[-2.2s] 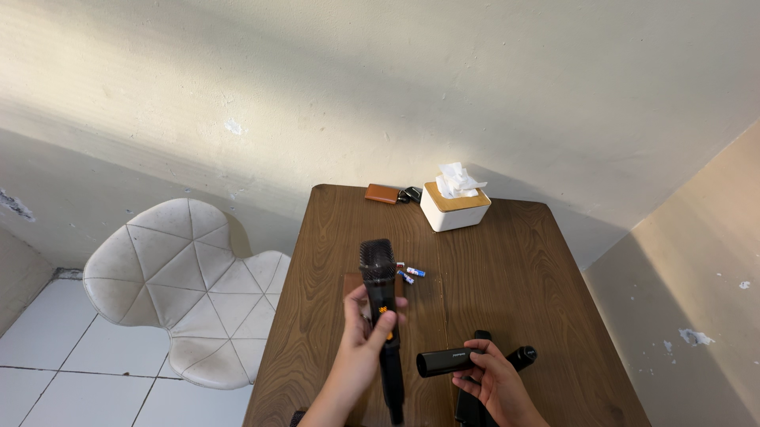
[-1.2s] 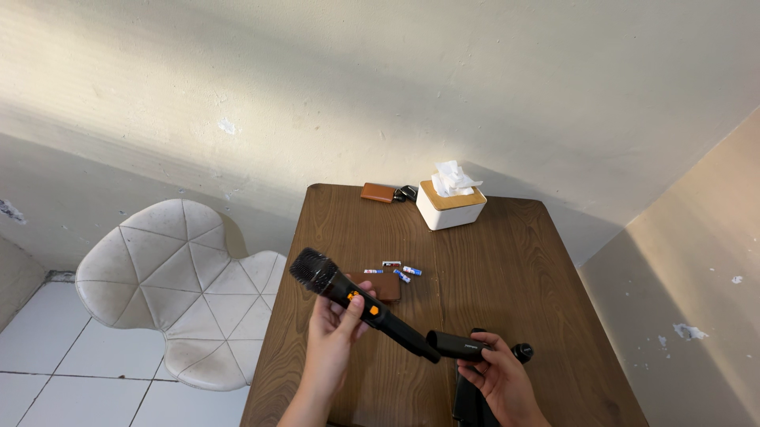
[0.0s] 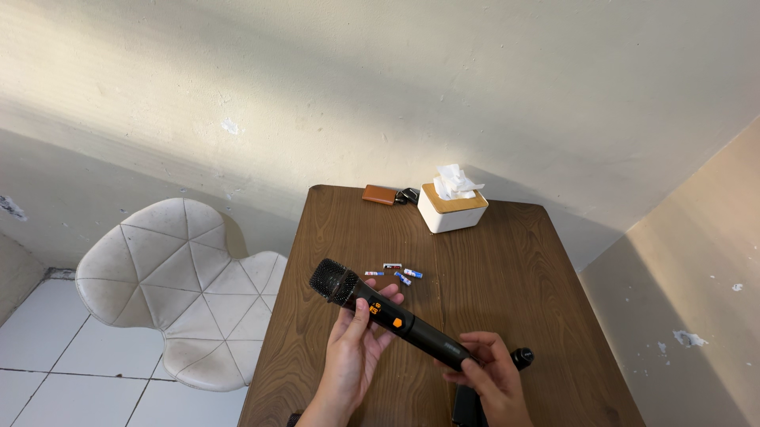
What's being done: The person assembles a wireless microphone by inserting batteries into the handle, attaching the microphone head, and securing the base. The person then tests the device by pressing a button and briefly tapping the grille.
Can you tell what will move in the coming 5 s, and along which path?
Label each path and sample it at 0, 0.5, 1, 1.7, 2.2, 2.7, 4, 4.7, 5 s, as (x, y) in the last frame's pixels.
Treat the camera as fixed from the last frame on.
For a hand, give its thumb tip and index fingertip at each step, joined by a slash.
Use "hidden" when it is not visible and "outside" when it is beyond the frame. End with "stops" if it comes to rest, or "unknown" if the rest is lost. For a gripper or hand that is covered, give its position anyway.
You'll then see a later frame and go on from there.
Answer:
black microphone with orange button: (387, 316) (387, 315) (391, 318) (398, 324) (397, 326) (410, 342) (423, 343) stops
black microphone battery sleeve: (441, 345) (438, 346) (443, 350) (447, 360) (439, 365) (418, 398) (430, 398) (444, 392) (446, 396)
left hand: (358, 299)/(374, 280) (357, 299)/(373, 281) (360, 299)/(376, 283) (369, 305)/(382, 288) (374, 306)/(384, 292) (392, 312)/(421, 308) (396, 275)/(401, 266) (384, 279)/(380, 260) (386, 289)/(383, 269)
right hand: (467, 356)/(461, 339) (460, 359)/(447, 352) (468, 350)/(452, 333) (439, 373)/(448, 345) (420, 385)/(431, 338) (427, 363)/(411, 373) (416, 380)/(410, 356) (426, 370)/(416, 354) (428, 355)/(414, 356)

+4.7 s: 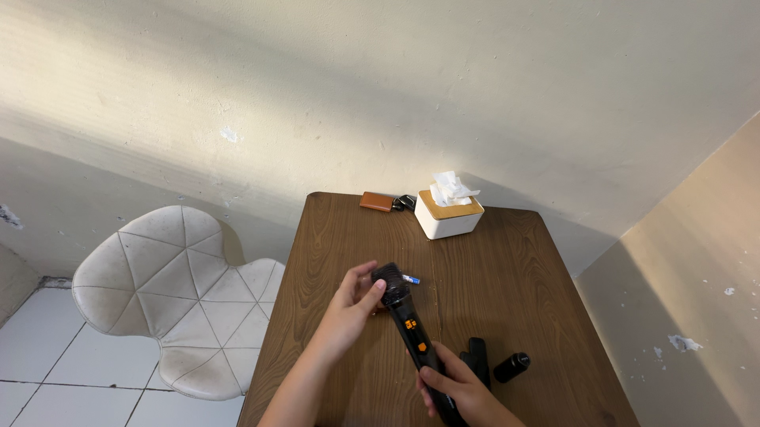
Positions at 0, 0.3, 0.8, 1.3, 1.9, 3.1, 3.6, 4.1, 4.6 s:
black microphone with orange button: (416, 337) (416, 339) (418, 341) (417, 340) (417, 340) (415, 338) (440, 317) (436, 295) (433, 291)
black microphone battery sleeve: (441, 393) (443, 396) (443, 398) (443, 397) (443, 397) (438, 393) (449, 358) (442, 328) (437, 322)
left hand: (382, 281)/(378, 262) (383, 290)/(380, 271) (388, 294)/(384, 272) (386, 294)/(383, 273) (387, 293)/(382, 273) (383, 293)/(376, 272) (329, 350)/(326, 337) (322, 366)/(319, 352) (343, 391)/(339, 380)
right hand: (424, 370)/(414, 356) (425, 356)/(411, 357) (428, 351)/(415, 363) (428, 352)/(416, 363) (427, 352)/(414, 363) (422, 353)/(405, 356) (432, 329)/(436, 331) (429, 306)/(441, 311) (423, 306)/(446, 291)

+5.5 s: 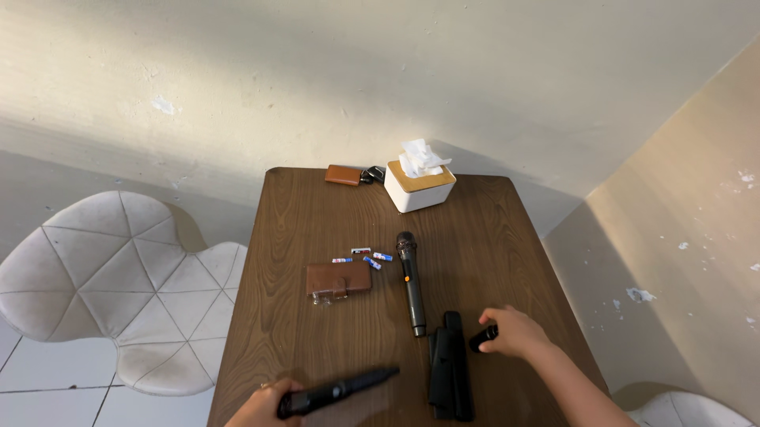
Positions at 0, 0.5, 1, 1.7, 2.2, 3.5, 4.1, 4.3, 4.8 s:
black microphone with gray button: (336, 390) (354, 362) (379, 364) (386, 359) (384, 357) (387, 354) (389, 344) (389, 339) (389, 353)
black microphone battery sleeve: (483, 338) (478, 317) (440, 336) (437, 334) (432, 333) (433, 331) (434, 326) (435, 321) (431, 349)
left hand: (295, 418)/(299, 395) (323, 393)/(318, 363) (350, 391)/(345, 360) (356, 388)/(349, 354) (353, 387)/(347, 353) (355, 384)/(348, 354) (352, 367)/(347, 333) (350, 362)/(346, 329) (350, 355)/(343, 333)
right hand: (484, 346)/(486, 324) (489, 331)/(481, 308) (454, 352)/(443, 326) (451, 341)/(448, 299) (452, 334)/(446, 311) (447, 328)/(439, 303) (444, 320)/(433, 301) (438, 330)/(432, 310) (424, 375)/(428, 338)

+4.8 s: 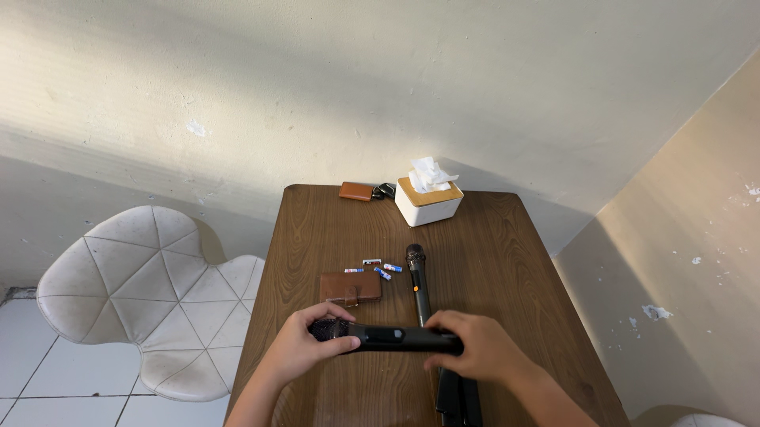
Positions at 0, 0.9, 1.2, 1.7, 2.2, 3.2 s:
black microphone with gray button: (389, 338) (423, 288) (440, 282) (426, 267) (423, 271) (432, 273)
black microphone battery sleeve: (432, 342) (437, 332) (446, 319) (435, 298) (430, 303) (438, 302)
long black pouch: (449, 391) (449, 391) (449, 391) (449, 391) (449, 391) (435, 379)
left hand: (355, 345)/(349, 325) (357, 358)/(338, 314) (337, 360)/(334, 350) (337, 354)/(337, 342) (340, 364)/(335, 350) (390, 393)/(384, 349)
right hand: (425, 365)/(429, 331) (430, 318)/(426, 316) (437, 306)/(446, 307) (422, 297)/(439, 287) (421, 304)/(439, 289) (418, 358)/(417, 352)

